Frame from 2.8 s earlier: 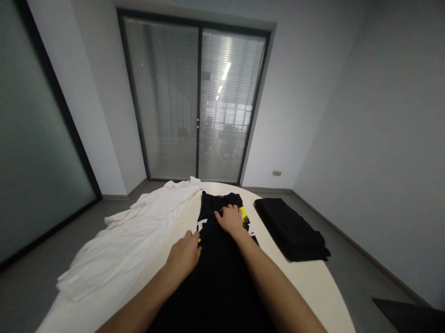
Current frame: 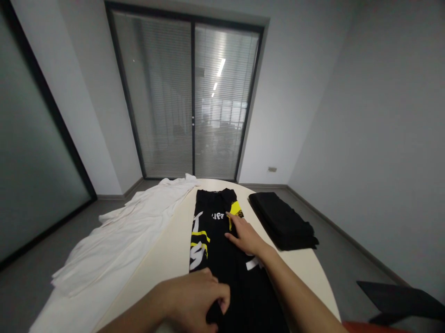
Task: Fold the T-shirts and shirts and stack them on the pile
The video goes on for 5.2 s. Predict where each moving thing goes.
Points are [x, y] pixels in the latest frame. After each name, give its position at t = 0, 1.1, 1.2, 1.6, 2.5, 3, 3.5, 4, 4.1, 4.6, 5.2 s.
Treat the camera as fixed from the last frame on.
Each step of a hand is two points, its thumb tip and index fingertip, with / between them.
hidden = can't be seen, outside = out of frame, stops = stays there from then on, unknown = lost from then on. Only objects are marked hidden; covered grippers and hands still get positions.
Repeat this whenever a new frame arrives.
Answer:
left hand: outside/[225, 318] outside outside outside outside outside outside [228, 314]/[233, 305] [228, 311]/[234, 305] outside outside
right hand: [227, 234]/[227, 214] [224, 235]/[223, 225] [226, 232]/[226, 223] [219, 230]/[220, 230] [218, 230]/[213, 230] [225, 224]/[219, 220] [226, 226]/[225, 218] [227, 226]/[226, 225] [226, 230]/[226, 226] [227, 233]/[224, 228] [228, 234]/[224, 232]

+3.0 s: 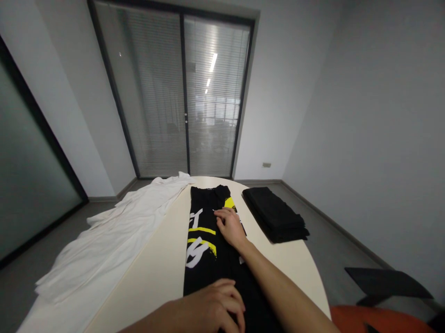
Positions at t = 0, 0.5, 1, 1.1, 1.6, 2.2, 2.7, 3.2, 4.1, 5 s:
black T-shirt with yellow and white print: [216, 252] [216, 250] [217, 248] [217, 248] [217, 250] [218, 249] [217, 249] [217, 250] [215, 243] [214, 235]
left hand: outside outside/[254, 324] [220, 308]/[225, 299] [220, 305]/[226, 299] [227, 330]/[230, 329] outside outside outside [229, 317]/[242, 276] [229, 287]/[242, 275]
right hand: [218, 220]/[212, 216] [219, 222]/[218, 214] [220, 222]/[219, 221] [219, 226]/[220, 222] [220, 229]/[218, 224] [221, 230]/[217, 228] [221, 230]/[217, 229] [219, 231]/[215, 227] [221, 213]/[219, 215] [203, 193]/[203, 190]

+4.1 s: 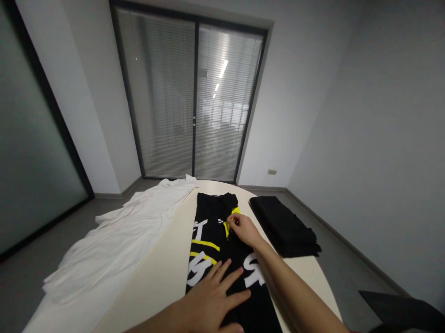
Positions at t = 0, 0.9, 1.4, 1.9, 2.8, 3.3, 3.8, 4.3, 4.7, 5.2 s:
black T-shirt with yellow and white print: [223, 253] [221, 244] [221, 239] [221, 239] [223, 247] [223, 248] [223, 251] [225, 241] [229, 249] [229, 276]
left hand: outside/[253, 293] [237, 302]/[251, 291] [223, 288]/[224, 251] [225, 289]/[224, 251] [221, 270]/[222, 245] [205, 216]/[203, 211] [203, 198]/[203, 200] [206, 190]/[206, 187] [209, 214]/[211, 207] [204, 281]/[208, 278]
right hand: [228, 221]/[227, 223] [210, 198]/[210, 195] [204, 198]/[201, 200] [210, 192]/[211, 187] [223, 204]/[223, 201] [235, 203]/[237, 205] [230, 196]/[235, 197] [238, 190]/[243, 191] [254, 214]/[249, 202] [258, 276]/[242, 258]

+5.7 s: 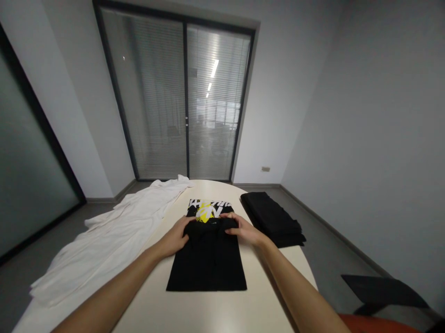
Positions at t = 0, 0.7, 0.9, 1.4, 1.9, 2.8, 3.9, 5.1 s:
black T-shirt with yellow and white print: [209, 240] [208, 237] [207, 237] [208, 236] [207, 238] [207, 239] [208, 242] [210, 254]
left hand: [185, 237]/[197, 220] [184, 246]/[189, 245] [183, 245]/[188, 242] [181, 254]/[187, 253] [177, 253]/[182, 253] [174, 276]/[179, 274] [178, 300]/[183, 284] [194, 255]/[199, 233]
right hand: [225, 232]/[224, 222] [233, 251]/[226, 246] [231, 254]/[228, 246] [238, 252]/[230, 244] [233, 256]/[229, 252] [237, 292]/[237, 275] [222, 281]/[217, 258] [209, 257]/[210, 229]

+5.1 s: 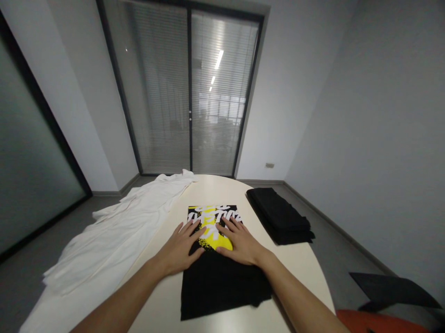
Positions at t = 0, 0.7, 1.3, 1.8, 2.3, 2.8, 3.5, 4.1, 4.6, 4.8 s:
black T-shirt with yellow and white print: [218, 250] [219, 249] [219, 238] [219, 237] [221, 237] [221, 237] [218, 232] stops
left hand: [202, 250]/[207, 229] outside/[200, 297] [202, 241]/[199, 249] [201, 257]/[200, 238] [193, 238]/[196, 231] [192, 228]/[195, 221] [195, 232]/[191, 215] [192, 231]/[199, 219] [191, 235]/[199, 230] [192, 232]/[200, 227]
right hand: [218, 252]/[217, 225] [231, 275]/[233, 270] [250, 273]/[243, 260] [249, 254]/[255, 258] [247, 238]/[244, 239] [251, 226]/[241, 227] [237, 214]/[239, 223] [240, 220]/[240, 209] [241, 226]/[238, 212] [240, 227]/[236, 213]

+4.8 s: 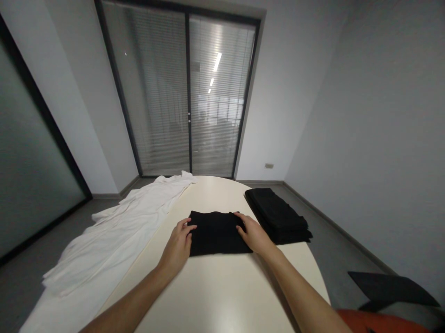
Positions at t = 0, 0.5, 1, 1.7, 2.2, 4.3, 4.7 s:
black T-shirt with yellow and white print: [218, 232] [216, 233] [218, 234] [218, 254] [221, 255] hidden hidden
left hand: [190, 232]/[198, 227] [203, 241]/[200, 225] [195, 239]/[197, 224] [209, 260]/[215, 233] [215, 269]/[221, 237] [202, 243]/[200, 230] [200, 240]/[197, 227]
right hand: [238, 226]/[234, 213] [215, 237]/[216, 221] [232, 222]/[232, 215] [227, 237]/[235, 241] [228, 234]/[235, 241] unknown

